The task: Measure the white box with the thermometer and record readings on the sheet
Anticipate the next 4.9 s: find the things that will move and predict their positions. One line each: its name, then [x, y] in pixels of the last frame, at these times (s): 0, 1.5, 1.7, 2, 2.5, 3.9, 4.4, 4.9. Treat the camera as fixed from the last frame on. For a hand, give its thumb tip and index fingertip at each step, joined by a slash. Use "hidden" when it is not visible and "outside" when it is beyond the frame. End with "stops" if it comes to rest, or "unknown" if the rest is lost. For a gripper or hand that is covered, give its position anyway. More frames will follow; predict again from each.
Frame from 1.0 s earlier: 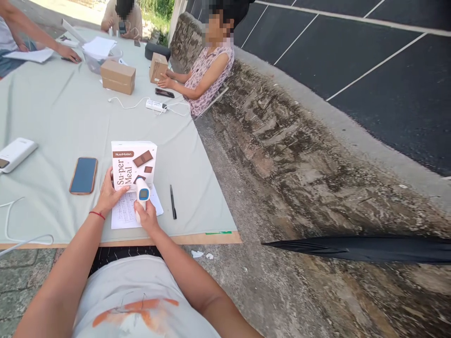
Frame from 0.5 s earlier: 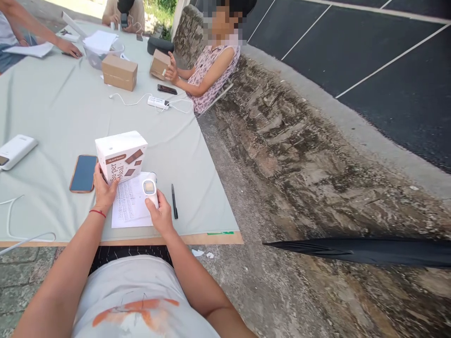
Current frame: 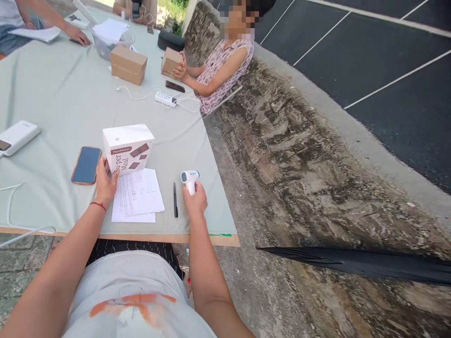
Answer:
black pen: [175, 200] [157, 207] [157, 207] [156, 208] [156, 207] [156, 206] [157, 207] [160, 204]
right hand: [185, 188]/[192, 183] [142, 205]/[140, 204] [141, 205]/[139, 204] [141, 205]/[138, 205] [141, 205]/[139, 204] [143, 205]/[141, 205] [143, 205]/[141, 204] [157, 196]/[153, 187]

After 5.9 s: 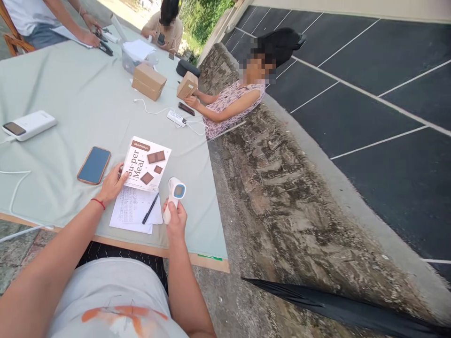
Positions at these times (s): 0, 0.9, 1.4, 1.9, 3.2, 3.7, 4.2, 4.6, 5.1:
white Super Meal box: [146, 164] [146, 163] [146, 163] hidden [143, 153] stops
white and blue infrared thermometer: [175, 194] [152, 191] [151, 191] [172, 195] [183, 203] stops
black pen: [150, 208] [150, 208] [150, 208] [150, 208] [157, 205] [157, 220] [159, 216] [155, 217] [155, 217]
right hand: [171, 201]/[166, 203] [149, 196]/[145, 201] [148, 197]/[145, 201] [165, 202]/[164, 199] [159, 207]/[155, 201] [146, 211]/[143, 206] [142, 211]/[142, 212] stops

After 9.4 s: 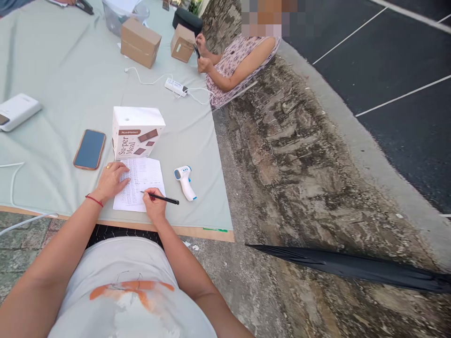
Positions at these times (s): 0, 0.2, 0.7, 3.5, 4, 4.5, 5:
white and blue infrared thermometer: [185, 181] [185, 181] [185, 181] [174, 175] [180, 177] [184, 183] [184, 183]
black pen: [161, 197] [160, 197] [161, 202] [149, 189] [149, 189] [153, 191] [157, 202]
left hand: [127, 178]/[128, 171] [127, 178]/[127, 171] [127, 178]/[127, 171] [122, 154]/[111, 137] [123, 179]/[123, 166] [123, 177]/[124, 169] [131, 190]/[130, 173]
right hand: [145, 193]/[144, 194] [145, 194]/[144, 194] [148, 192]/[146, 191] [165, 184]/[164, 178] [172, 183]/[175, 178] [153, 189]/[149, 179] [148, 196]/[141, 191]

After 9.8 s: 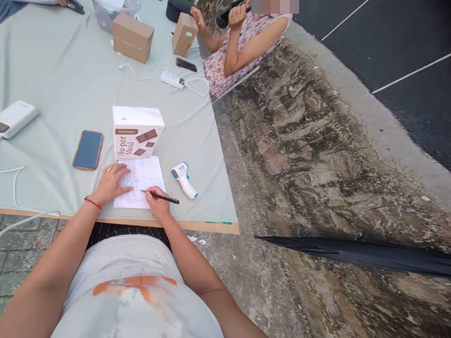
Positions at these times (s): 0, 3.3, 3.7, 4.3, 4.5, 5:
white and blue infrared thermometer: [183, 178] [172, 176] [179, 182] stops
black pen: [161, 196] [150, 187] [150, 187] [160, 204] [164, 206] [161, 204]
left hand: [132, 188]/[129, 171] [127, 154]/[119, 139] [128, 166]/[121, 143] [141, 188]/[124, 153] stops
right hand: [147, 193]/[145, 195] [168, 183]/[175, 176] [148, 185]/[149, 175] [150, 196]/[146, 189] [148, 196]/[146, 193] [146, 196]/[142, 196]

